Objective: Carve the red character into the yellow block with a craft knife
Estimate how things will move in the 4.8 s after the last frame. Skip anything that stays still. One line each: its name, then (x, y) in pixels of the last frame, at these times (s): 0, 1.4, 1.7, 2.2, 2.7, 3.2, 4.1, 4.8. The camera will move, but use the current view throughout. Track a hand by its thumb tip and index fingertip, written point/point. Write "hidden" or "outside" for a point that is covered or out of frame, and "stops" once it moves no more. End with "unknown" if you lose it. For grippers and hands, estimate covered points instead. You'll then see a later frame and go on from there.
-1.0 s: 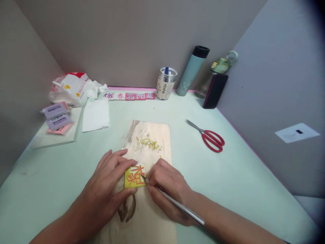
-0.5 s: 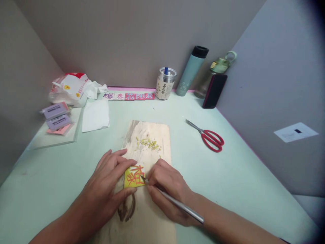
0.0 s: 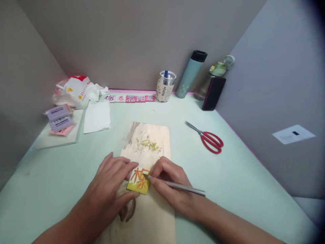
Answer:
silver craft knife: (174, 185) (177, 189) (174, 190) (173, 188) (175, 200) (178, 196) (175, 197) (175, 198)
right hand: (154, 178)/(158, 184) (149, 184)/(151, 189) (147, 183)/(149, 189) (148, 183)/(149, 191) (146, 187)/(150, 193) (149, 186)/(153, 193) stops

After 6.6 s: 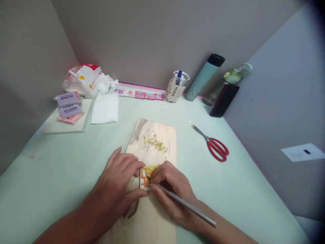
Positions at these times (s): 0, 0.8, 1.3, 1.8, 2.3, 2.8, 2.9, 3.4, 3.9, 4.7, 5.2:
yellow block with red character: (148, 178) (148, 177) (148, 178) (149, 178) (148, 178) (149, 178) (149, 178) (149, 176) (152, 183) (150, 186) (149, 183)
silver craft knife: (181, 201) (180, 202) (181, 191) (180, 181) (181, 185) (184, 181) (185, 180) (182, 183) (196, 167) (192, 181) (190, 185)
left hand: (144, 187)/(145, 169) (142, 187)/(144, 170) (143, 187)/(145, 170) (144, 188)/(145, 169) (143, 188)/(144, 170) (144, 188)/(145, 169) (146, 189)/(144, 166) (140, 176)/(144, 178) (129, 164)/(128, 168) (139, 190)/(146, 171) (142, 191)/(147, 169)
right hand: (154, 185)/(154, 190) (154, 185)/(157, 193) (153, 182)/(158, 187) (153, 178)/(158, 182) (154, 180)/(160, 186) (155, 176)/(163, 182) (156, 176)/(163, 181) (152, 181)/(160, 184) (170, 162)/(173, 165) (172, 166)/(162, 160) (164, 172)/(164, 178)

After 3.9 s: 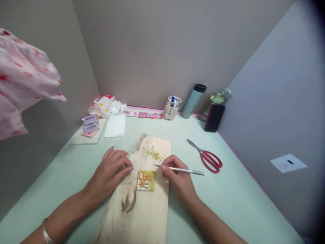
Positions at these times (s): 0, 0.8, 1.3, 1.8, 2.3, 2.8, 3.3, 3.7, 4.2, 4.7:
silver craft knife: (179, 169) (176, 180) (174, 182) (171, 188) (169, 189) stops
left hand: (130, 167)/(129, 171) (137, 192)/(143, 174) (140, 195)/(144, 173) (139, 193)/(145, 174) (140, 197)/(145, 175) (144, 194)/(145, 174) (143, 193)/(145, 173) (138, 193)/(144, 173) (145, 194)/(139, 183) (140, 185)/(138, 187)
right hand: (159, 164)/(163, 169) (161, 168)/(154, 164) (155, 173)/(155, 178) (152, 177)/(152, 182) (151, 177)/(151, 182) (152, 177)/(152, 183) (151, 178)/(151, 183) (150, 177)/(151, 185) (148, 179)/(151, 187) (147, 183)/(152, 190)

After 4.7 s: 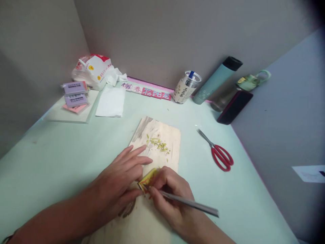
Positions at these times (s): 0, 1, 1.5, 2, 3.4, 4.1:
yellow block with red character: (149, 182) (143, 174) (142, 176) stops
silver craft knife: (182, 200) (185, 202) (193, 204) (190, 207) (191, 205) (155, 217)
left hand: (142, 184)/(140, 187) (136, 180)/(148, 159) (136, 179)/(146, 162) (138, 181)/(145, 162) (138, 181)/(138, 168) (141, 181)/(136, 170)
right hand: (153, 187)/(160, 198) (155, 189)/(162, 202) (162, 186)/(168, 201) (159, 188)/(164, 202) (160, 185)/(167, 199) (151, 206)/(146, 215)

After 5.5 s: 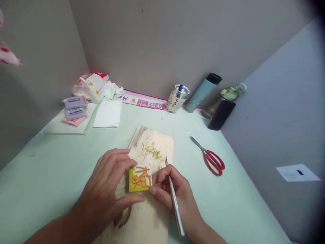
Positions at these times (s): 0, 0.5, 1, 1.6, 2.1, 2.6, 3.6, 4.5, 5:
yellow block with red character: (140, 179) (140, 182) (141, 183) (141, 183) (143, 183) (137, 187) (143, 187) stops
silver craft knife: (174, 197) (170, 203) (169, 204) (168, 204) (167, 203) (176, 201) (181, 191) (189, 196) (188, 188)
left hand: (144, 192)/(136, 169) (140, 186)/(142, 191) (139, 184)/(140, 193) (137, 185)/(141, 195) (136, 186)/(140, 199) (127, 175)/(128, 181) (141, 194)/(142, 164) (141, 201)/(144, 175) (139, 203)/(144, 175)
right hand: (148, 188)/(161, 186) (146, 192)/(158, 194) (146, 194)/(158, 197) (147, 193)/(159, 199) (147, 195)/(158, 202) (150, 189)/(164, 190) (157, 181)/(167, 182) (157, 182)/(160, 190) (162, 177)/(163, 183)

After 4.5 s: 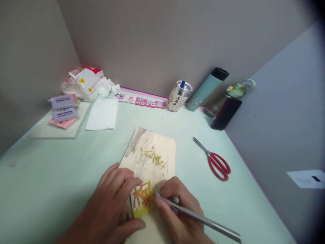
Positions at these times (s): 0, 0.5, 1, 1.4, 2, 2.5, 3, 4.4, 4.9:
yellow block with red character: (143, 199) (143, 199) (143, 200) (143, 200) (143, 200) (143, 200) (145, 206) stops
silver craft knife: (196, 216) (195, 204) (189, 212) (187, 216) (188, 212) (188, 209) (186, 198) (188, 225) (182, 228)
left hand: (140, 215)/(143, 186) (137, 216)/(143, 186) (136, 213)/(143, 188) (136, 211)/(143, 189) (135, 211)/(144, 189) (136, 213)/(142, 190) (138, 223)/(147, 185) (138, 210)/(146, 192) (137, 209)/(146, 192)
right hand: (158, 196)/(161, 206) (163, 189)/(164, 197) (158, 193)/(156, 202) (157, 194)/(156, 204) (157, 194)/(156, 204) (158, 195)/(158, 204) (158, 190)/(160, 204) (157, 199)/(157, 212) (156, 201)/(156, 213)

